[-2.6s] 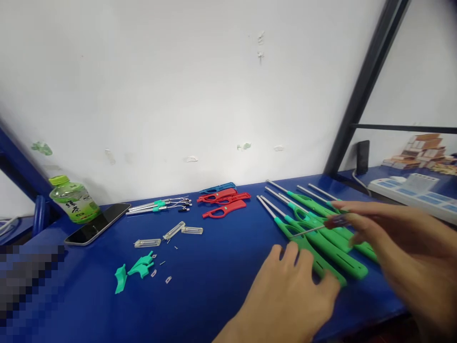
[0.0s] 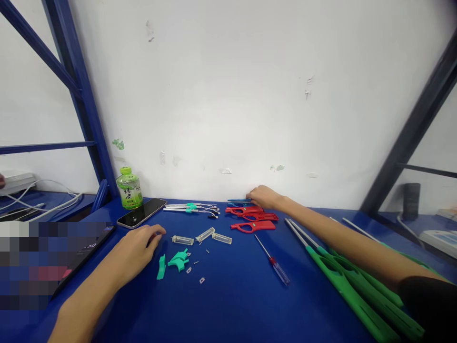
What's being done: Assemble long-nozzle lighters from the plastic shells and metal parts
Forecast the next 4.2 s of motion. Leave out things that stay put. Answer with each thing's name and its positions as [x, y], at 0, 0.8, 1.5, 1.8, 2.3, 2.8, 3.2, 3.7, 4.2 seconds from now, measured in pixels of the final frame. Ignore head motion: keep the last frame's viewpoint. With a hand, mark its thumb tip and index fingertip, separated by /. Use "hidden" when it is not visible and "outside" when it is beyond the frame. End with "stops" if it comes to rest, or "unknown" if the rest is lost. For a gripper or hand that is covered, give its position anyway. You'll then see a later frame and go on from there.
blue plastic lighter shell half: hidden [247, 315] [253, 320] [253, 322] [252, 328] [252, 328] [253, 328] [254, 325] [255, 323]
metal nozzle with green collar and white wires: [191, 210] [191, 208] [195, 233] [204, 307] [197, 321] stops
left hand: [168, 241]/[165, 233] [191, 217]/[190, 208] [200, 239]/[196, 228] [207, 317]/[214, 293] [194, 331]/[204, 307] [186, 337]/[212, 316] outside/[213, 321] [187, 342]/[212, 320] outside/[209, 322]

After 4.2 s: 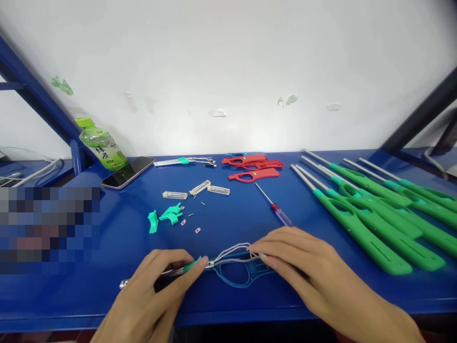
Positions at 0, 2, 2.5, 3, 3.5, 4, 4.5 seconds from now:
blue plastic lighter shell half: [251, 270] [253, 278] [254, 277] [251, 278] [254, 279] [251, 280] [250, 282]
right hand: [266, 260]/[247, 251] [260, 260]/[252, 264] [263, 261]/[255, 265] [264, 260]/[256, 261] [264, 267]/[258, 269] [268, 273]/[260, 274] [269, 277]/[261, 278]

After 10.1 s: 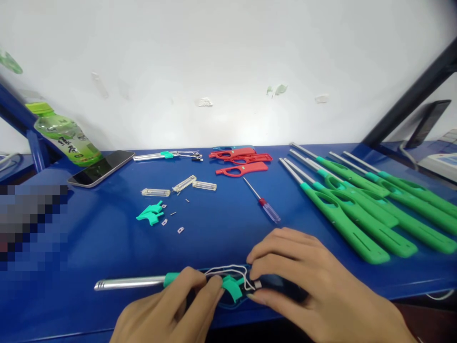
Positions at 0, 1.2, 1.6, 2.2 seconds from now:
right hand: [252, 290]/[254, 285] [254, 294]/[256, 292] stops

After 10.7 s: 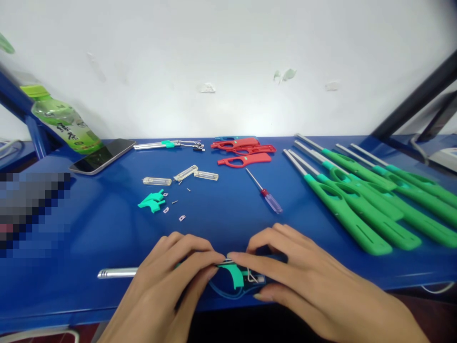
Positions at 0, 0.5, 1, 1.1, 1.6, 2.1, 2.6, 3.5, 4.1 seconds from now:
blue plastic lighter shell half: [250, 277] [250, 277] [250, 278] [250, 279] [249, 277] [251, 274] [251, 262] stops
clear plastic fuel tank: [206, 175] [206, 175] [206, 175] [206, 175] [206, 175] [206, 175] [206, 175] [202, 177] [236, 185]
small metal clip: [166, 210] [166, 210] [166, 210] [166, 210] [166, 210] [166, 210] [166, 210] [177, 208] [186, 208]
left hand: [206, 266]/[222, 263] [206, 265]/[220, 259] [204, 264]/[220, 264] [203, 265]/[221, 265] [200, 268]/[221, 263] [192, 273]/[226, 264] [192, 262]/[220, 244] [156, 204]/[162, 209] [180, 197]/[186, 204]
right hand: [259, 289]/[226, 256] [261, 289]/[226, 257] [257, 294]/[228, 264] [257, 295]/[230, 270] [259, 289]/[236, 274] [257, 283]/[234, 268] [262, 270]/[244, 244] [207, 182]/[205, 170] [231, 184]/[220, 193]

